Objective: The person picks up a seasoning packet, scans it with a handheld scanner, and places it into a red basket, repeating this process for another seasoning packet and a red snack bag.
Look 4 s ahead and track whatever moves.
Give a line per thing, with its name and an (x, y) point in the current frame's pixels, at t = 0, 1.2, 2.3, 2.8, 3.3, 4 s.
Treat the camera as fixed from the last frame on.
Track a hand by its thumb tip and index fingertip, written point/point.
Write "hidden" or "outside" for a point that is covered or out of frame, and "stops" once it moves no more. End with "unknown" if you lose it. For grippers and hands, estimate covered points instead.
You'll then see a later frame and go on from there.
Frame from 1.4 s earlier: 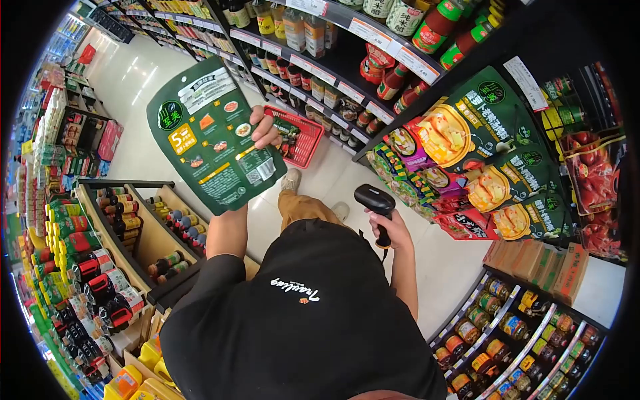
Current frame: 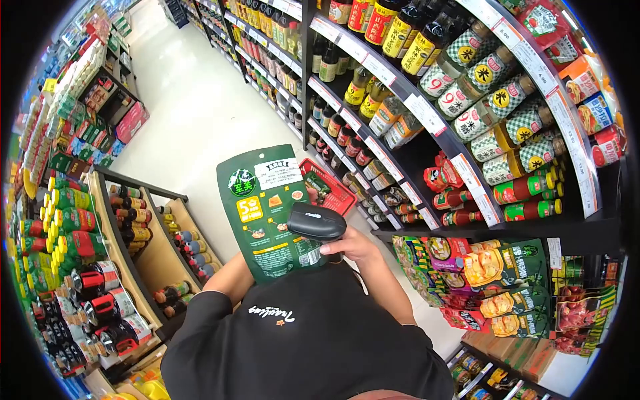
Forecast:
green soup seasoning packet: (268, 212) (319, 185) (254, 145) (298, 145) (299, 142) (238, 234)
black handheld barcode scanner: (318, 225) (376, 222) (393, 230) (395, 225) (388, 219) (364, 286)
left hand: (285, 188)/(309, 192) (304, 200)/(309, 195) (237, 156)/(255, 148) (283, 151)/(288, 148) (280, 147)/(287, 154) (239, 233)/(229, 238)
right hand: (324, 251)/(309, 216) (359, 234)/(367, 216) (383, 232)/(386, 224) (385, 227)/(388, 220) (378, 222)/(380, 217) (357, 287)/(358, 292)

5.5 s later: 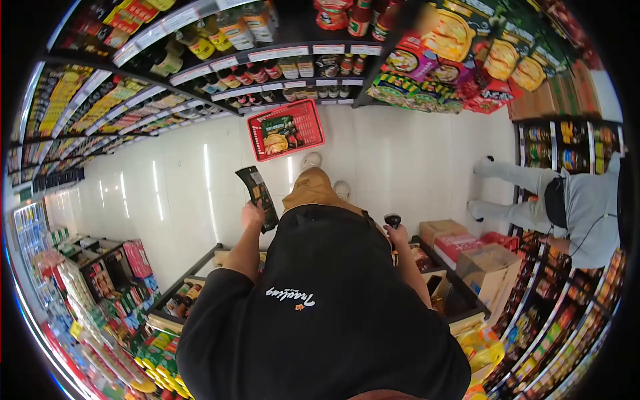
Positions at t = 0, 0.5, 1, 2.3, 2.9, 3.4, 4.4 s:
green soup seasoning packet: (258, 197) (260, 130) (269, 122) (264, 223) (271, 143) (290, 123) (296, 124)
black handheld barcode scanner: (393, 222) (367, 223) (314, 262) (402, 125) (386, 144) (394, 175) (379, 151)
left hand: (260, 200)/(254, 206) (261, 129)/(249, 132) (267, 120)/(257, 117) (255, 209)/(250, 216) (250, 131)/(243, 132) (259, 109)/(252, 113) (258, 163)/(260, 161)
right hand: (385, 226)/(389, 229) (357, 222)/(362, 228) (308, 256)/(308, 265) (396, 131)/(403, 134) (380, 151)/(388, 155) (386, 181)/(394, 186) (374, 159)/(384, 161)

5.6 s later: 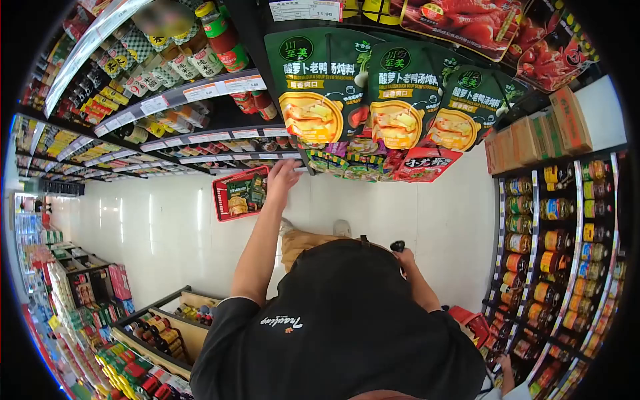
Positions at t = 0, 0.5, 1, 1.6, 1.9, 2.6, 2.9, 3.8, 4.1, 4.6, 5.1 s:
green soup seasoning packet: (317, 88) (318, 89) (323, 100) (313, 135) (244, 175) (288, 217) (282, 214) (188, 217) (159, 231) (104, 252) (78, 265)
black handheld barcode scanner: (398, 247) (396, 232) (398, 242) (397, 242) (388, 225) (261, 159) (251, 171) (276, 169) (212, 169) (247, 184) (224, 184)
left hand: (289, 162)/(292, 160) (307, 134)/(314, 133) (301, 148)/(319, 140) (282, 175)/(290, 156) (243, 227)/(227, 213) (312, 255)/(319, 242) (297, 256)/(304, 235) (214, 275)/(205, 248) (178, 237)/(181, 223) (116, 256)/(110, 254) (84, 275)/(86, 254)
right hand: (392, 252)/(398, 256) (390, 239)/(397, 239) (393, 247)/(399, 250) (393, 247)/(399, 249) (384, 234)/(388, 236) (298, 163)/(265, 168) (268, 178)/(251, 191) (260, 192)/(256, 169) (207, 198)/(210, 175) (240, 194)/(242, 187) (220, 197)/(222, 190)

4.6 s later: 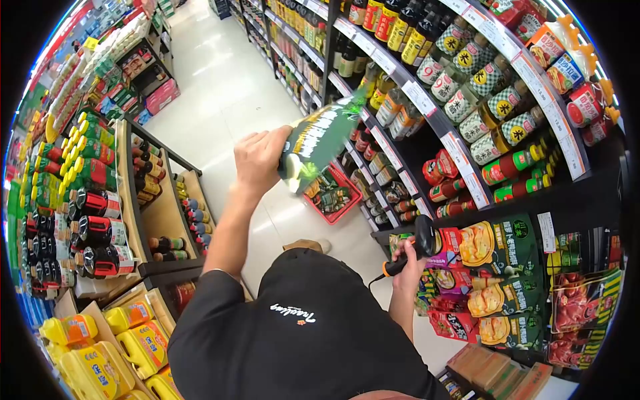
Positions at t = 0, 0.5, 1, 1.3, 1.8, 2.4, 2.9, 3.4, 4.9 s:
green soup seasoning packet: (322, 142) (274, 93) (259, 100) (276, 109) (273, 93) (330, 139) (319, 147) (281, 118) (273, 202)
black handheld barcode scanner: (419, 243) (410, 224) (393, 224) (385, 218) (382, 219) (374, 204) (360, 199) (366, 226) (369, 253)
left hand: (290, 140)/(290, 132) (234, 94)/(259, 85) (238, 94)/(254, 95) (238, 97)/(266, 91) (231, 90)/(246, 83) (293, 115)/(321, 115) (339, 128)/(371, 139) (307, 95)/(316, 104) (276, 193)/(281, 201)
right hand: (409, 241)/(411, 237) (396, 225)/(400, 221) (379, 225)/(385, 221) (368, 226)/(374, 220) (364, 229)/(370, 218) (359, 225)/(361, 197) (343, 216)/(350, 191) (349, 242)/(353, 222) (359, 258)/(363, 262)

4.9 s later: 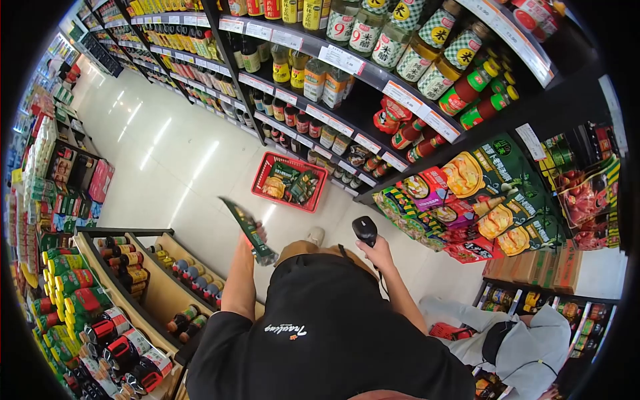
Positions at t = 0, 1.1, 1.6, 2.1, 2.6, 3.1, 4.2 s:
green soup seasoning packet: (250, 230) (330, 255) (326, 224) (215, 252) (251, 212) (304, 169) (301, 184)
black handheld barcode scanner: (365, 232) (393, 250) (380, 214) (376, 213) (351, 208) (354, 217) (374, 304)
left hand: (248, 220)/(257, 225) (330, 301)/(340, 287) (313, 258)/(313, 250) (213, 248)/(208, 250) (243, 210)/(240, 210) (286, 163)/(284, 166) (298, 181)/(299, 178)
right hand: (358, 242)/(364, 243) (382, 258)/(384, 251) (364, 225)/(367, 215) (364, 216)/(368, 217) (340, 214)/(344, 217) (341, 221)/(346, 226) (366, 301)/(366, 307)

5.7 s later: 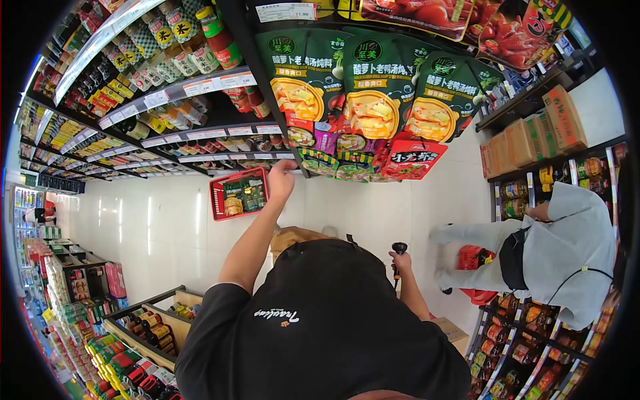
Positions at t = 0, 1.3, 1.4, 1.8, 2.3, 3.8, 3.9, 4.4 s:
green soup seasoning packet: (377, 90) (373, 92) (371, 91) (364, 109) (240, 215) (260, 193) (259, 180) (216, 164)
black handheld barcode scanner: (399, 251) (391, 261) (391, 260) (390, 254) (384, 248) (353, 205) (343, 192) (278, 170)
left hand: (287, 172)/(293, 165) (365, 126)/(358, 114) (360, 128)/(353, 119) (341, 151)/(340, 137) (285, 204)/(306, 202) (244, 208)/(258, 206) (242, 203)/(255, 199) (219, 206)/(222, 191)
right hand: (390, 252)/(395, 255) (383, 263)/(386, 268) (383, 262)/(387, 267) (381, 258)/(386, 263) (376, 253)/(382, 257) (342, 219)/(344, 213) (326, 208)/(330, 197) (259, 193)/(264, 177)

